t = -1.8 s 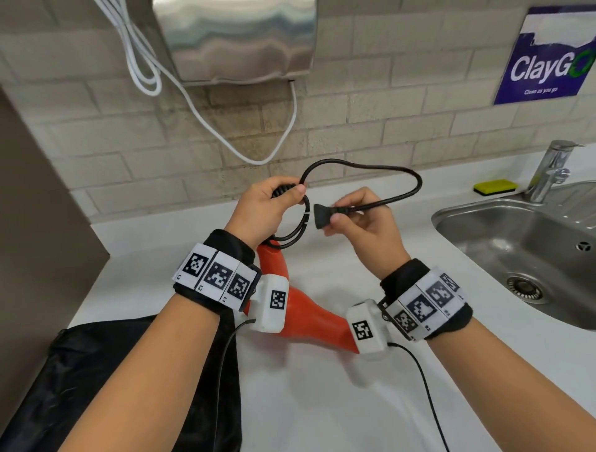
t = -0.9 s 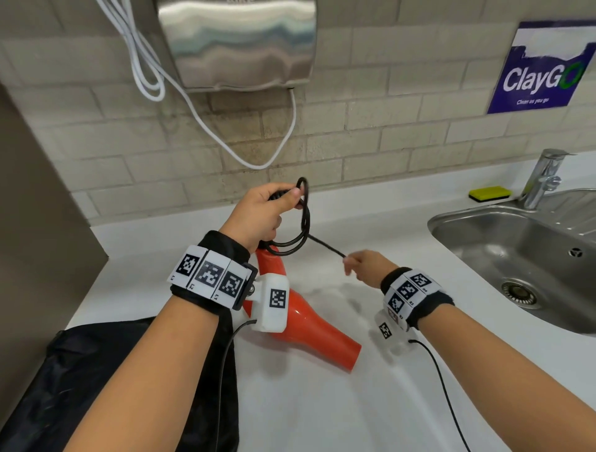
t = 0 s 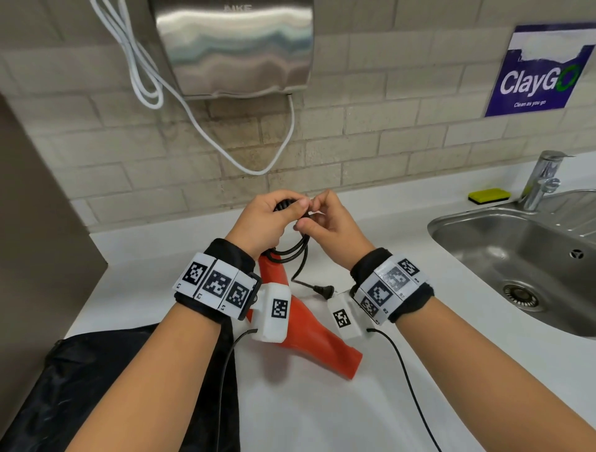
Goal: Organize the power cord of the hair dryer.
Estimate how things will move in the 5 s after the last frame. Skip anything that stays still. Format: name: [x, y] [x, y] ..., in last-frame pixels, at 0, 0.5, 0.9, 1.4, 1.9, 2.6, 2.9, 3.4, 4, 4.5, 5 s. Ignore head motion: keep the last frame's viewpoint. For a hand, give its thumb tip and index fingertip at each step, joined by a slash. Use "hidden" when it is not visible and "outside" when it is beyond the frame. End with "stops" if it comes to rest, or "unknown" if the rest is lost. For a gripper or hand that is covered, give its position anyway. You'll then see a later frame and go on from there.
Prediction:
black power cord with plug: [303, 239] [303, 232] [308, 232] [299, 222] [298, 217] [303, 211] [298, 223] [309, 232] [304, 240] [311, 233] [320, 232]
left hand: [305, 199]/[313, 202] [303, 206]/[305, 205] [312, 215]/[315, 212] [294, 203]/[300, 200] [294, 198]/[296, 196] [304, 210]/[308, 204] [286, 198]/[293, 201] [306, 206]/[311, 201] [306, 206]/[310, 203] [318, 217]/[315, 205] [328, 214]/[327, 203]
right hand: [293, 220]/[307, 211] [312, 216]/[315, 231] [314, 196]/[316, 208] [346, 272]/[344, 274] [332, 210]/[340, 210] [290, 230]/[308, 217] [332, 251]/[338, 259] [332, 202]/[319, 211] [294, 214]/[293, 232] [323, 205]/[324, 221] [318, 185]/[314, 195]

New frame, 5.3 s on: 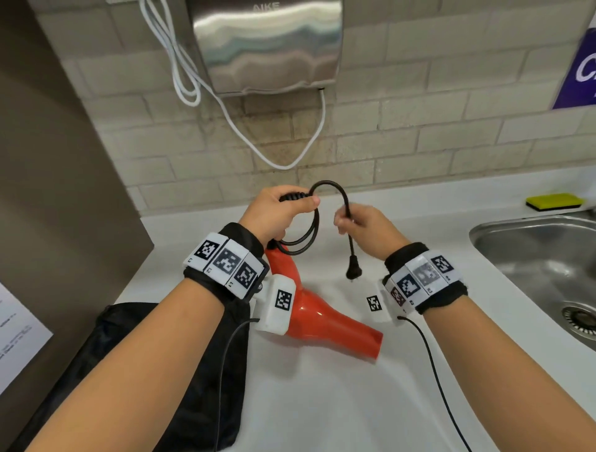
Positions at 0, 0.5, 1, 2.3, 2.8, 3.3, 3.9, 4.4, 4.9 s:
orange hair dryer: [304, 314] [310, 316] [316, 317] [313, 317] [318, 316] [325, 316] [325, 315] [325, 313] [331, 316]
black power cord with plug: [315, 220] [318, 217] [318, 211] [321, 231] [320, 244] [337, 233] [339, 229] [327, 216] [334, 220]
left hand: [322, 197]/[318, 194] [320, 195]/[321, 194] [320, 187]/[319, 189] [330, 207]/[330, 200] [335, 207]/[332, 208] [346, 216]/[341, 206] [346, 206]/[343, 207] [330, 194]/[328, 191] [343, 202]/[344, 199]
right hand: [337, 218]/[335, 224] [359, 250]/[355, 255] [314, 216]/[330, 215] [328, 207]/[329, 217] [322, 222]/[320, 243] [350, 196]/[347, 208] [348, 196]/[344, 205] [367, 222]/[368, 216] [326, 224]/[342, 205]

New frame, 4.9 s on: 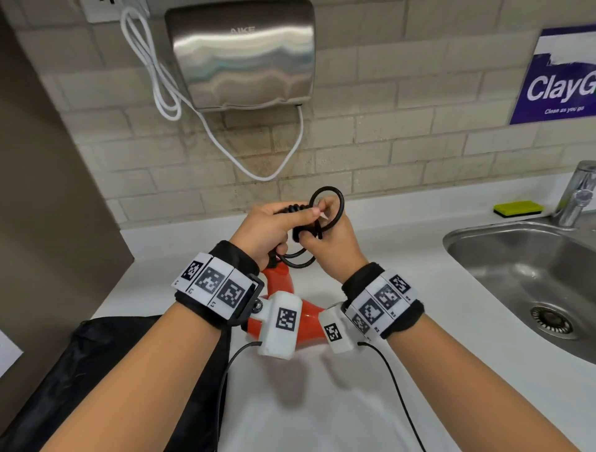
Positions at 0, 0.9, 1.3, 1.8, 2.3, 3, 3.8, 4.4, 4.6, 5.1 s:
orange hair dryer: [307, 320] [299, 319] [297, 321] [300, 316] [301, 316] [299, 315] [301, 317] [301, 316] [304, 316] [297, 313]
black power cord with plug: [309, 227] [308, 235] [309, 238] [320, 235] [318, 235] [306, 232] [310, 235] [320, 239] [323, 240] [309, 234]
left hand: [317, 210]/[318, 207] [297, 208]/[307, 205] [302, 212]/[310, 210] [319, 216]/[320, 211] [317, 209]/[318, 208] [301, 203]/[302, 200] [301, 202]/[306, 203] [324, 220]/[323, 215] [326, 223]/[323, 226] [307, 211]/[307, 211]
right hand: [302, 231]/[315, 213] [321, 240]/[314, 254] [316, 236]/[318, 251] [336, 188]/[339, 204] [327, 188]/[329, 200] [319, 223]/[324, 215] [314, 225]/[300, 216] [327, 206]/[325, 214] [327, 201]/[325, 211] [323, 221]/[316, 222]

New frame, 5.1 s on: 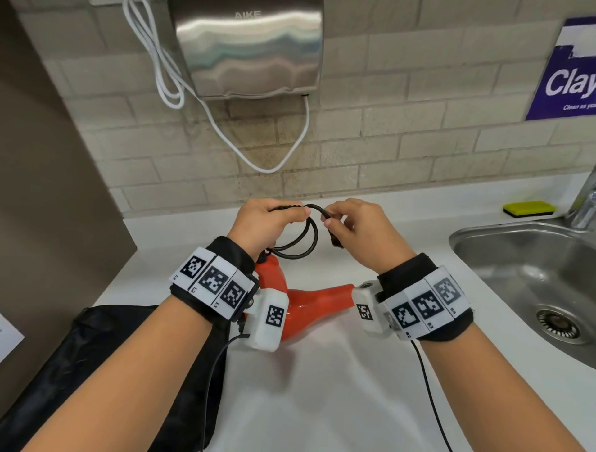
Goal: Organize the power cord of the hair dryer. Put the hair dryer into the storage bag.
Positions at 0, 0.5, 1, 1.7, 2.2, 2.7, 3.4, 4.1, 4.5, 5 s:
orange hair dryer: [295, 309] [299, 310] [300, 312] [297, 311] [294, 312] [290, 314] [290, 311] [297, 316] [318, 276] [321, 277]
black power cord with plug: [310, 229] [305, 236] [301, 230] [300, 249] [308, 245] [312, 241] [301, 235] [312, 252] [297, 293] [292, 330]
left hand: [309, 206]/[309, 205] [312, 204]/[315, 197] [310, 204]/[317, 200] [318, 226]/[316, 215] [321, 222]/[316, 217] [320, 219]/[315, 218] [302, 211]/[303, 218] [317, 229]/[317, 237] [306, 299]/[314, 281] [285, 338]/[284, 335]
right hand: [325, 216]/[318, 217] [312, 230]/[317, 222] [298, 225]/[315, 217] [304, 237]/[295, 240] [317, 234]/[300, 243] [320, 220]/[310, 218] [305, 242]/[301, 228] [324, 329]/[317, 301] [345, 302]/[345, 271] [352, 324]/[349, 282]

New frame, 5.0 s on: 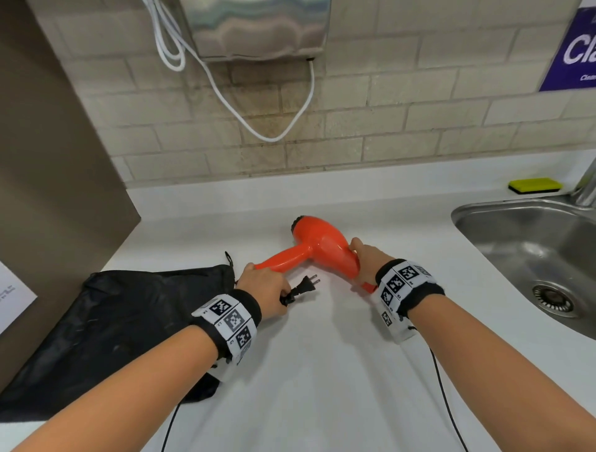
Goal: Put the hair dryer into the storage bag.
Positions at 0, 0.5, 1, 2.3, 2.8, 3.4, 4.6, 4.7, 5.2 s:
orange hair dryer: [322, 244] [320, 245] [318, 245] [298, 244] stops
black power cord with plug: [293, 294] [286, 293] [281, 298] hidden [178, 293] stops
black fabric storage bag: [130, 322] [130, 322] [130, 322] [133, 326] [121, 302] [131, 249] [121, 245] [118, 234] [138, 271]
left hand: [286, 302]/[286, 300] [283, 307]/[277, 298] [261, 305]/[276, 299] [159, 263]/[171, 264] [146, 262]/[153, 265] [119, 243]/[147, 245] [124, 249]/[125, 230] [136, 258]/[123, 220] [132, 302]/[140, 261]
right hand: [351, 291]/[350, 252] [356, 275]/[348, 252] [357, 275]/[351, 255] [204, 288]/[197, 251] [227, 262]/[204, 262] [245, 237]/[225, 213] [223, 243]/[219, 254] [217, 231]/[217, 243] [233, 262]/[232, 244]

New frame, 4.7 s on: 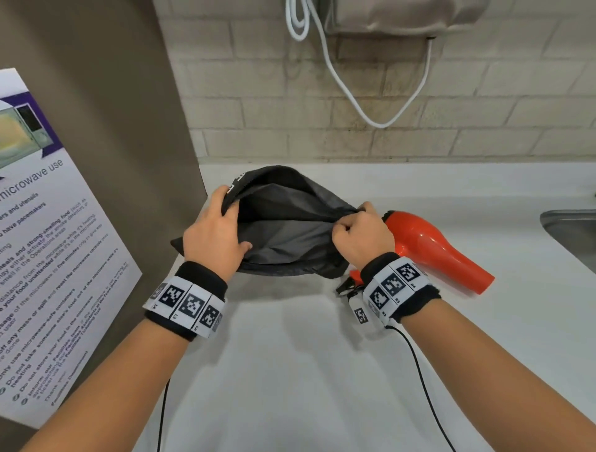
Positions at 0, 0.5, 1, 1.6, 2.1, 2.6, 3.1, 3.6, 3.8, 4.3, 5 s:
orange hair dryer: [425, 243] [425, 243] [425, 243] [423, 243] [422, 242] [396, 232] [400, 235] [405, 235] [406, 233] [406, 234] [425, 156]
black power cord with plug: [346, 289] [346, 289] [346, 289] [346, 289] [346, 289] [388, 314] [382, 318] [465, 298] [485, 294] [499, 287] [466, 236]
black fabric storage bag: [284, 224] [284, 261] [273, 272] [284, 272] [284, 273] [286, 274] [307, 274] [329, 271] [340, 274] [342, 275] [350, 266]
left hand: [252, 244]/[239, 202] [245, 289]/[248, 246] [236, 301]/[223, 259] [257, 285]/[242, 259] [256, 282]/[243, 260] [259, 284]/[248, 262] [279, 284]/[271, 250] [298, 283]/[286, 251] [298, 282]/[299, 255] [292, 280]/[295, 253] [297, 261]/[308, 242]
right hand: [339, 223]/[332, 235] [341, 255]/[336, 236] [328, 273]/[307, 257] [379, 301]/[367, 256] [381, 300]/[372, 268] [387, 299]/[359, 266] [365, 288]/[368, 270] [395, 314]/[384, 278] [414, 314]/[400, 275] [425, 300]/[438, 283] [417, 250]/[412, 231]

